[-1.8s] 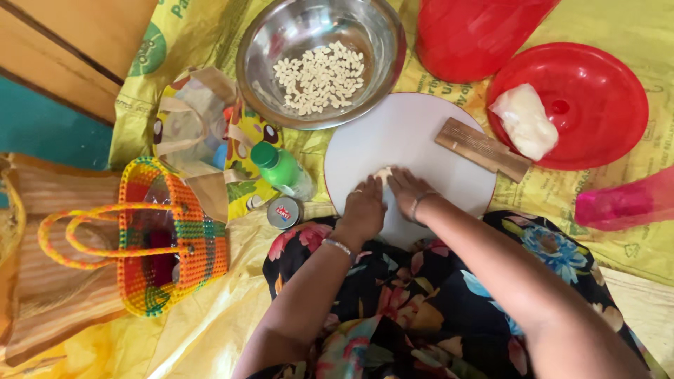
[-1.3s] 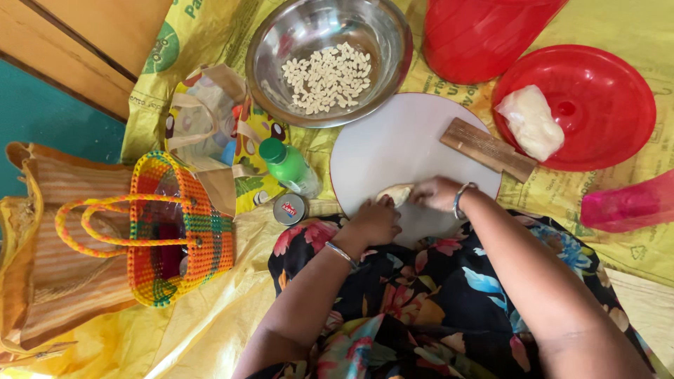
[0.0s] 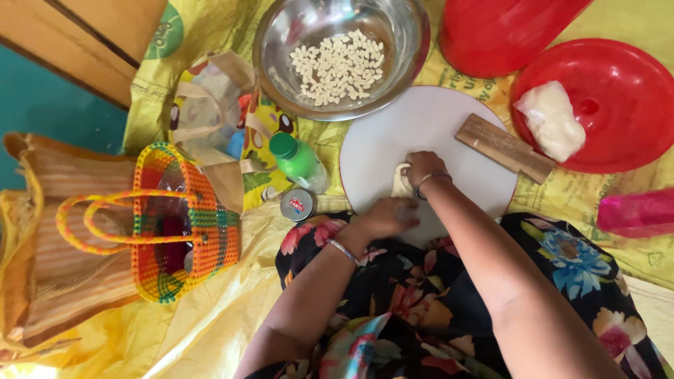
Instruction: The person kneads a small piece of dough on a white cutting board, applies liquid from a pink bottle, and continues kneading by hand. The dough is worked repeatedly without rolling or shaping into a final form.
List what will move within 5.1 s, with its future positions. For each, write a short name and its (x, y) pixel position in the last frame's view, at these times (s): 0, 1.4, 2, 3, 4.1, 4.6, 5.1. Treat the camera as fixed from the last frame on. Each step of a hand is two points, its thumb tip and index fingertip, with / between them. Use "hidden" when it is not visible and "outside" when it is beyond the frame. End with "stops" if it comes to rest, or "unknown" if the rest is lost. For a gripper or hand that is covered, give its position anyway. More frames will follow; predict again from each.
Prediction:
small piece of pale dough: (401, 180) (388, 167) (399, 191) (398, 189) (389, 175) (393, 170) (397, 192)
left hand: (417, 224)/(414, 208) (364, 166)/(367, 168) (391, 199)/(383, 189) (397, 215)/(391, 206) (366, 182)/(366, 180) (368, 183)/(361, 181) (378, 188)/(373, 182)
right hand: (401, 171)/(407, 166) (392, 185)/(392, 165) (409, 217)/(395, 214) (395, 182)/(398, 170) (400, 170)/(393, 170) (389, 194)/(389, 174) (410, 224)/(400, 215)

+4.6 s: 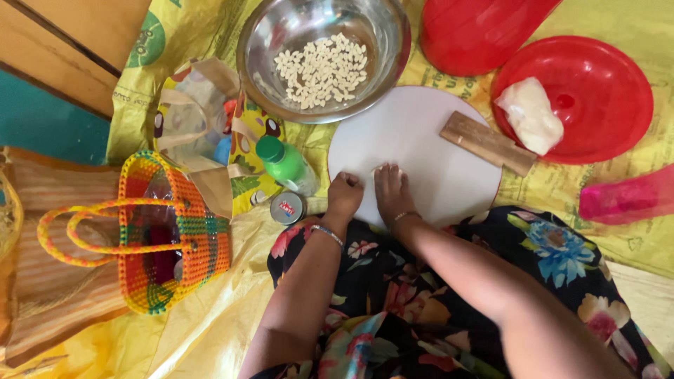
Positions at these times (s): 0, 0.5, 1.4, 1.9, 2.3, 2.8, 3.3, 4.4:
small piece of pale dough: (385, 169) (390, 191) (392, 187) (388, 179) (380, 193) (378, 184) (371, 174) (395, 199)
left hand: (360, 183)/(354, 181) (371, 188)/(365, 182) (390, 198)/(383, 187) (383, 210)/(387, 203) (387, 207)/(370, 189) (372, 191)/(371, 190) (362, 180)/(364, 182) (384, 199)/(375, 197)
right hand: (382, 194)/(381, 173) (403, 223)/(393, 214) (405, 184)/(395, 179) (398, 171)/(393, 168) (394, 199)/(380, 175) (387, 193)/(378, 190) (381, 165)/(379, 165) (421, 199)/(403, 192)

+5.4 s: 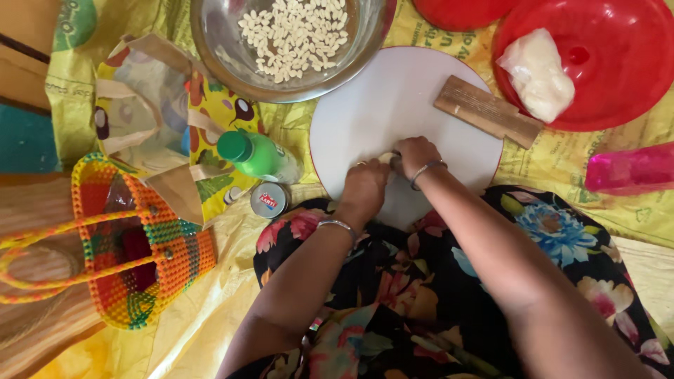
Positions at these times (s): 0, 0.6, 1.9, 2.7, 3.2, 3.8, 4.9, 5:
small piece of pale dough: (386, 159) (387, 173) (379, 164) (376, 166) hidden hidden (373, 168) (374, 166)
left hand: (380, 181)/(384, 175) (383, 185)/(382, 171) (373, 181)/(377, 169) (355, 165)/(338, 152) (341, 159)/(331, 146) (342, 162)/(337, 151) (347, 155)/(342, 150) (364, 169)/(359, 158)
right hand: (393, 161)/(397, 155) (403, 186)/(390, 163) (384, 155)/(380, 149) (378, 188)/(379, 177) (371, 174)/(369, 174) (384, 155)/(387, 148) (397, 151)/(389, 142) (385, 166)/(377, 152)

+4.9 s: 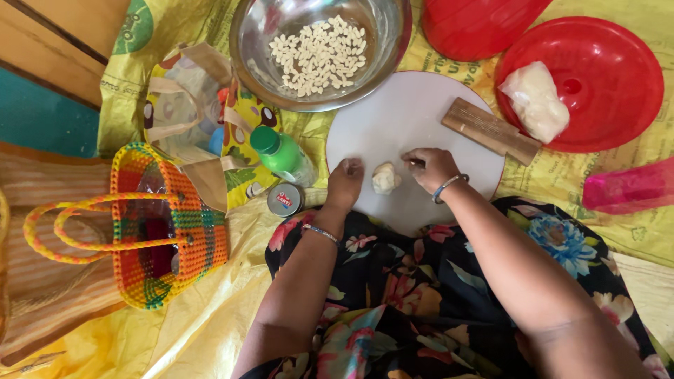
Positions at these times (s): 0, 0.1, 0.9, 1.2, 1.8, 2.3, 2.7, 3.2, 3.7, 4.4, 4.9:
small piece of pale dough: (385, 178) (387, 177) (387, 172) (388, 169) (380, 181) (376, 166) (390, 159) (391, 182) (393, 184) (384, 160) (396, 179)
left hand: (362, 166)/(358, 161) (377, 179)/(373, 170) (380, 181)/(380, 175) (376, 192)/(383, 189) (385, 201)/(368, 183) (363, 176)/(363, 171) (359, 173)/(360, 170) (376, 181)/(370, 172) (389, 210)/(388, 195) (382, 171)/(379, 160) (389, 212)/(389, 200)
right hand: (409, 164)/(402, 156) (397, 178)/(390, 164) (397, 169)/(391, 164) (395, 162)/(387, 157) (396, 199)/(386, 197) (390, 167)/(383, 164) (381, 170)/(381, 155) (407, 203)/(395, 197) (402, 196)/(397, 194) (395, 157)/(389, 158) (432, 209)/(401, 190)

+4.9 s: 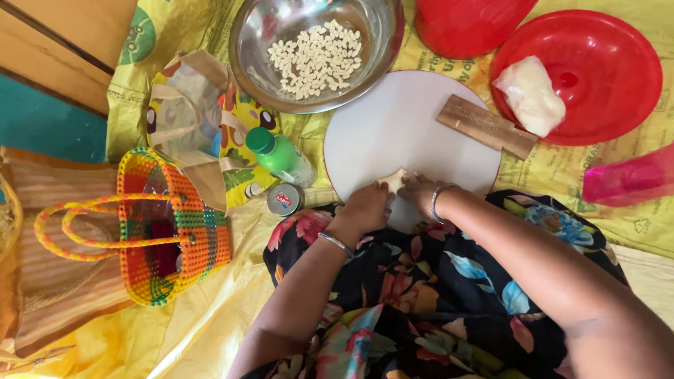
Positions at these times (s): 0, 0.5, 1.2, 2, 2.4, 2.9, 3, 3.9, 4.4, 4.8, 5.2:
small piece of pale dough: (394, 181) (391, 189) (389, 178) (390, 183) (383, 169) (381, 180) (391, 183) (394, 182) (390, 178) (398, 188) (380, 168)
left hand: (388, 214)/(387, 202) (382, 190)/(380, 181) (387, 220)/(393, 198) (358, 169)/(365, 166) (353, 167)/(360, 165) (350, 174)/(357, 174) (352, 177)/(359, 178) (391, 225)/(397, 211) (395, 217)/(405, 206) (361, 175)/(367, 174) (357, 171)/(363, 170)
right hand: (432, 210)/(400, 192) (397, 202)/(400, 171) (383, 166)/(389, 157) (381, 201)/(387, 189) (386, 159)/(388, 157) (396, 194)/(378, 179) (420, 201)/(401, 193) (398, 185)/(394, 172) (388, 166)/(389, 159) (399, 215)/(393, 189) (387, 162)/(386, 162)

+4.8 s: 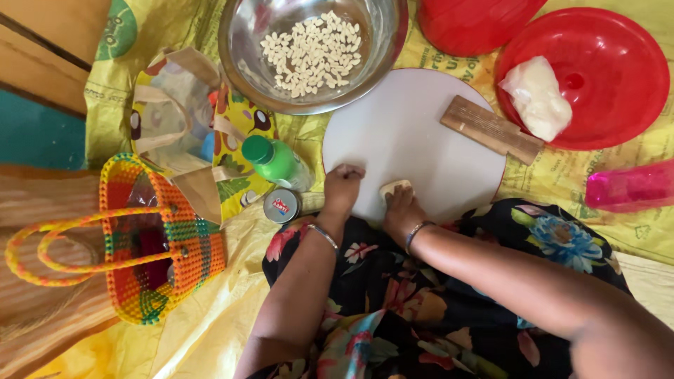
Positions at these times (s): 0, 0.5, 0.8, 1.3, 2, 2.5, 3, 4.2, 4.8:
small piece of pale dough: (395, 188) (376, 167) (395, 163) (397, 187) (382, 180) (373, 169) (385, 186) (377, 167) (393, 180)
right hand: (397, 216)/(390, 189) (383, 161)/(382, 161) (383, 181)/(373, 162) (419, 219)/(405, 218) (383, 201)/(373, 188) (374, 163)/(378, 160) (395, 214)/(377, 199) (382, 157)/(381, 157) (405, 207)/(389, 194)

